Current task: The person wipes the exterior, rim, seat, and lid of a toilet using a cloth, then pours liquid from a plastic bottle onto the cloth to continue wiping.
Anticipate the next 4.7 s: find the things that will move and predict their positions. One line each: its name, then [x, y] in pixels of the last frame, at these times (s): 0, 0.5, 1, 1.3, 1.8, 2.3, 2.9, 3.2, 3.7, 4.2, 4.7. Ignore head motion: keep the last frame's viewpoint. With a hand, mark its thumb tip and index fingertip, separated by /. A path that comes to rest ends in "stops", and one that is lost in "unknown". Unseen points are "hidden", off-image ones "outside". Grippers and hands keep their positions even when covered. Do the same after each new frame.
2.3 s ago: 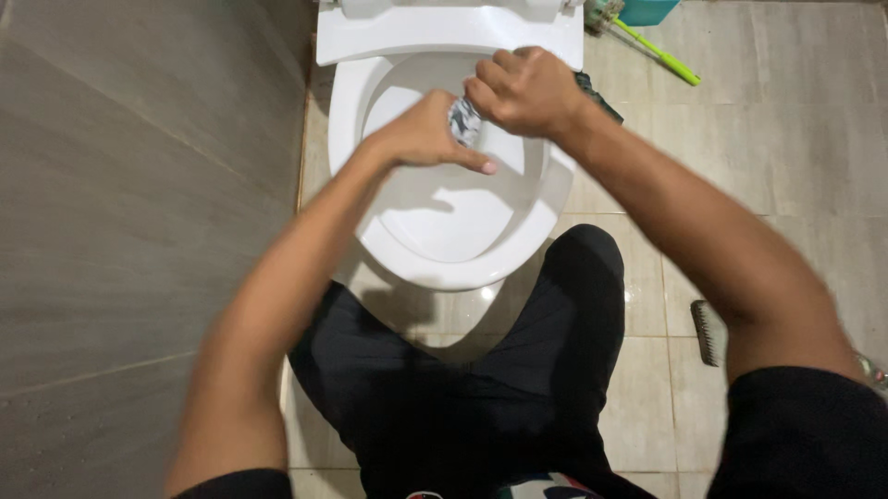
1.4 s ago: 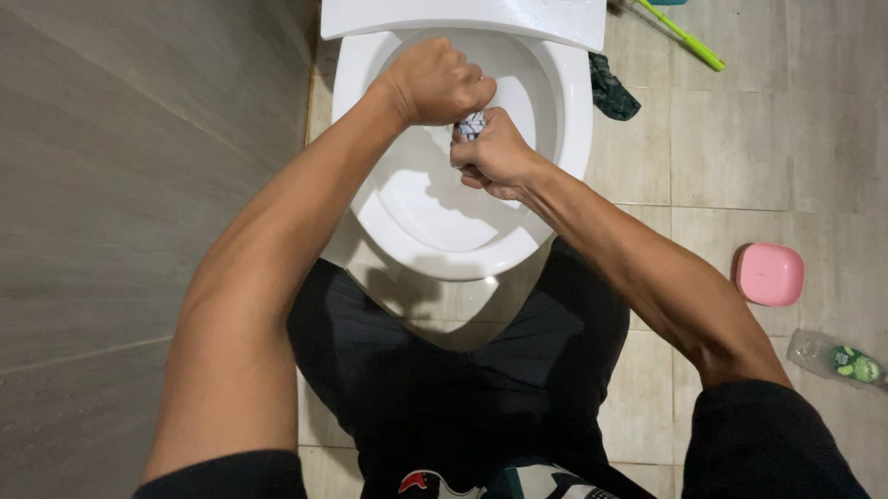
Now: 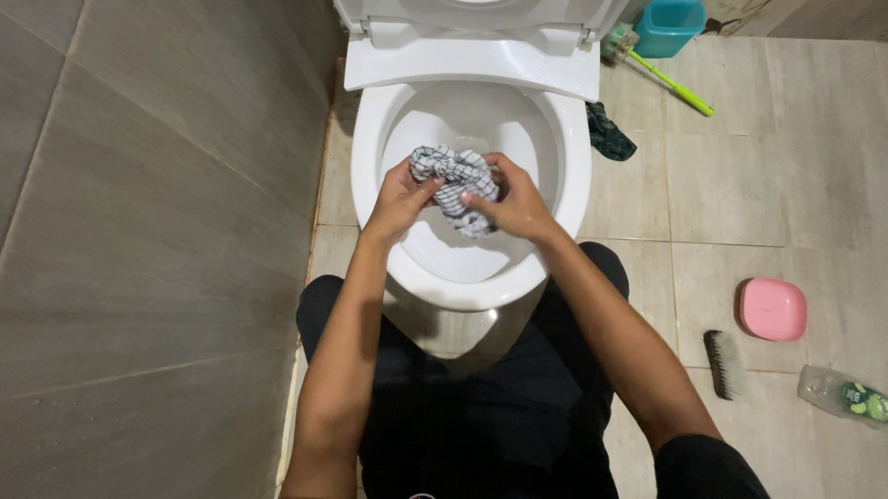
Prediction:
black and white checkered cloth: [458, 184] [463, 195] [470, 194] [466, 192] [473, 174] [426, 190] [446, 174] [428, 167] [482, 168] outside outside
left hand: [440, 181]/[443, 161] [429, 181]/[444, 157] [439, 171]/[444, 160] [436, 168]/[441, 155] [416, 160]/[410, 145] [405, 156]/[414, 151] [425, 172]/[418, 151] [433, 182]/[426, 153] [439, 199]/[416, 157] [375, 188]/[354, 135] [384, 187]/[350, 138]
right hand: [465, 195]/[472, 164] [478, 170]/[474, 174] [529, 148]/[504, 157] [488, 178]/[493, 155] [518, 131]/[537, 105] [426, 145]/[429, 121] [473, 171]/[467, 152] [493, 146]/[499, 138] [516, 166]/[493, 141] outside outside

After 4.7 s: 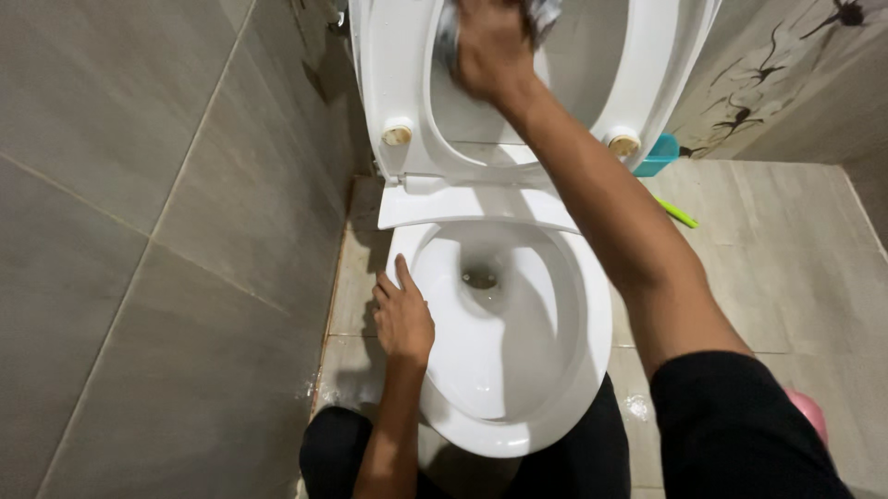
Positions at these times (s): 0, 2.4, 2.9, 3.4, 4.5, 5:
black and white checkered cloth: [499, 17] outside outside outside [423, 79] [469, 146]
left hand: [422, 301]/[395, 255] [432, 294]/[392, 248] [445, 299]/[404, 251] stops
right hand: [456, 34]/[452, 18] outside outside [425, 8]/outside [442, 113]/[399, 79] [474, 192]/[448, 163]

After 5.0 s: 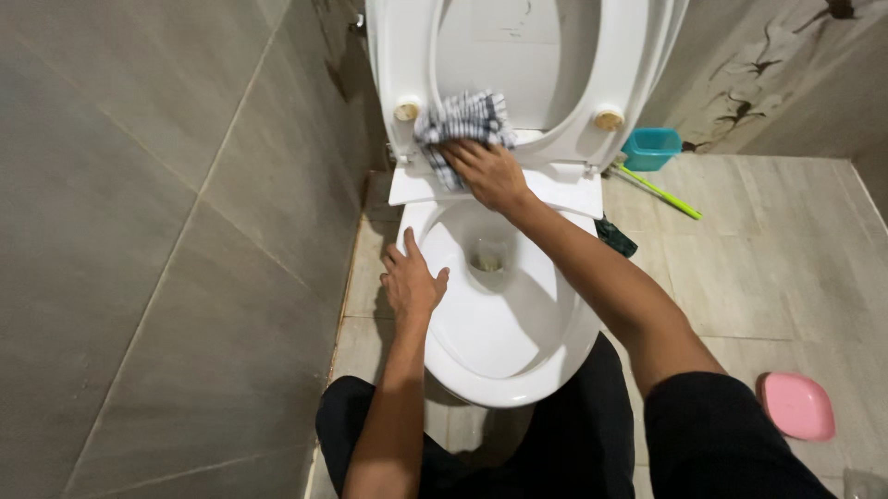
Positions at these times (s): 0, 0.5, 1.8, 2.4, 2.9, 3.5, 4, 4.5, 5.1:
black and white checkered cloth: [463, 129] [560, 188] [587, 277] [483, 214] [396, 259] [400, 369] [410, 370] [607, 329] [604, 381]
left hand: [447, 274]/[406, 229] [444, 277]/[399, 232] [445, 277]/[398, 235] [435, 327]/[368, 312] [398, 314]/[356, 309] [381, 416]/[366, 399] [358, 387]/[354, 367] [490, 342]/[458, 327] [491, 333]/[459, 329]
right hand: [469, 173]/[444, 145] [554, 225]/[532, 186] [584, 318]/[571, 278] [489, 233]/[487, 223] [405, 275]/[383, 256] [399, 391]/[395, 380] [417, 381]/[393, 370] [601, 337]/[585, 323] [604, 383]/[591, 375]

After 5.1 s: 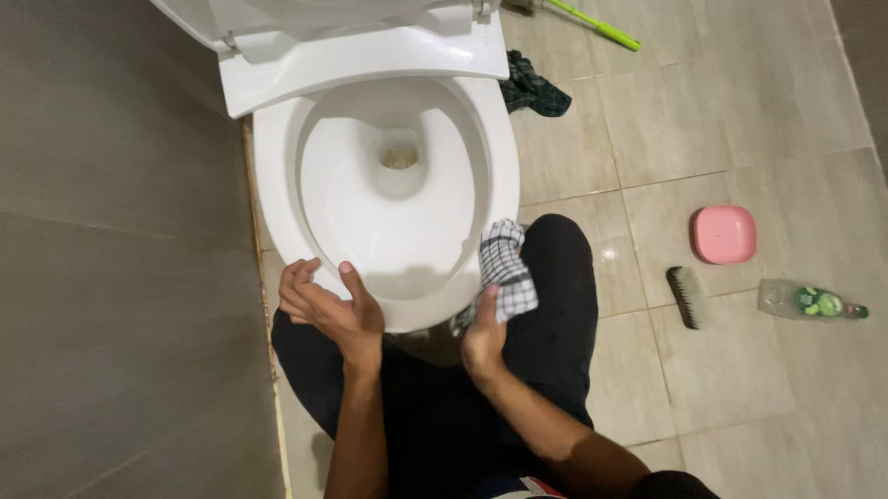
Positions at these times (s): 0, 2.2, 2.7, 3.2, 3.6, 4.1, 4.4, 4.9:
black and white checkered cloth: [502, 274] [449, 15] outside outside [505, 59] [500, 102] [503, 104] [479, 276]
white toilet seat: [347, 8] hidden hidden hidden [372, 158] [397, 180] stops
right hand: [498, 278]/[494, 268] outside outside outside [520, 72]/[506, 77] [516, 129]/[498, 106] [514, 139]/[496, 114] [490, 316]/[454, 286]

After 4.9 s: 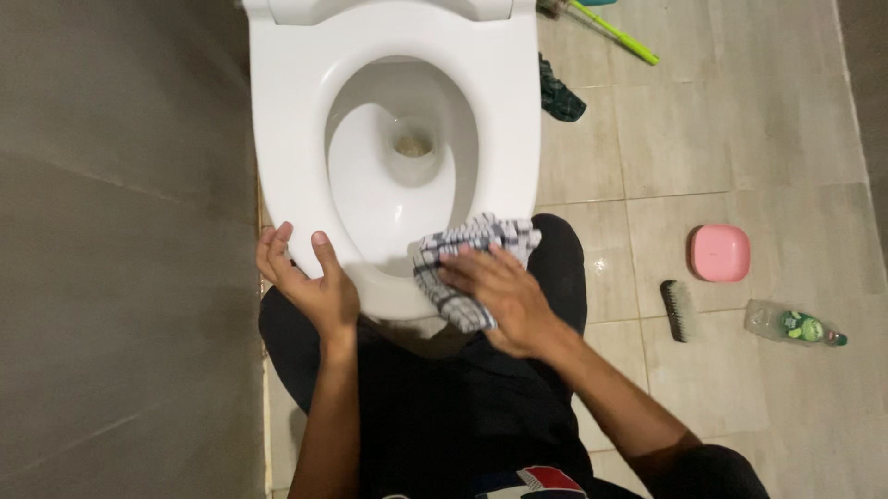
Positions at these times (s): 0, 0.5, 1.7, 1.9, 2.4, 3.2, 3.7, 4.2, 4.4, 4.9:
black and white checkered cloth: [469, 261] [493, 112] [401, 288] [324, 259] [273, 84] [364, 16] [491, 56] [301, 91] [291, 150] [508, 77]
left hand: [317, 236]/[286, 226] [312, 243]/[282, 233] [265, 266]/[273, 241] [244, 283]/[248, 247] [327, 270]/[307, 256] [345, 274]/[326, 265] [323, 227]/[277, 211] [312, 231]/[281, 218] [309, 232]/[270, 227] [314, 227]/[284, 220]
right hand: [478, 301]/[444, 270] [491, 165]/[476, 118] [411, 326]/[352, 298] [350, 306]/[289, 271] [273, 141]/[246, 111] [360, 76]/[325, 17] [480, 110]/[468, 48] [321, 141]/[278, 100] [303, 189]/[259, 167] [492, 125]/[472, 81]

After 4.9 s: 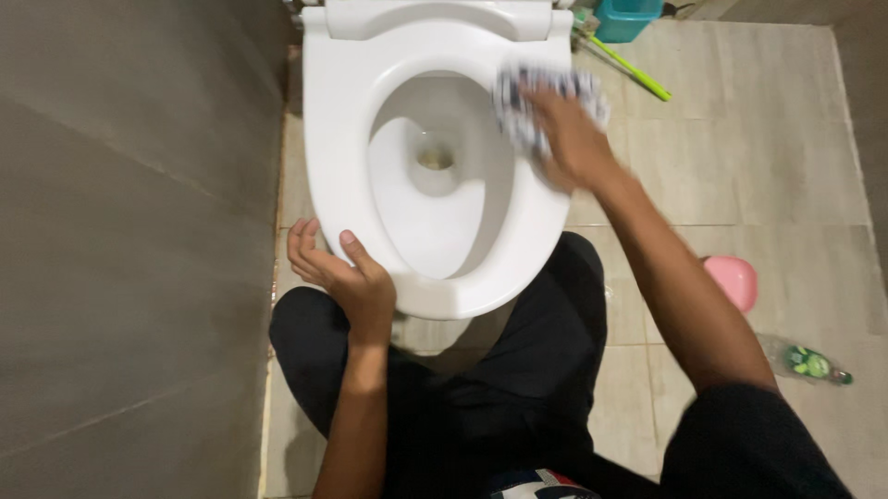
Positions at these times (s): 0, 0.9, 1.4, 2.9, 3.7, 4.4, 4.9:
black and white checkered cloth: [547, 105] [464, 298] [561, 189] [434, 369] [275, 213] [280, 61] [274, 149]
left hand: [348, 233]/[319, 224] [356, 221]/[336, 207] [382, 226]/[358, 212] [369, 376]/[408, 309] [296, 235]/[273, 206] [286, 79]/[304, 80] [283, 166]/[303, 158]
right hand: [526, 150]/[512, 105] [479, 320]/[476, 279] [561, 215]/[560, 186] [485, 344]/[448, 340] [461, 218]/[491, 180] [451, 219]/[486, 188] [457, 215]/[485, 185]

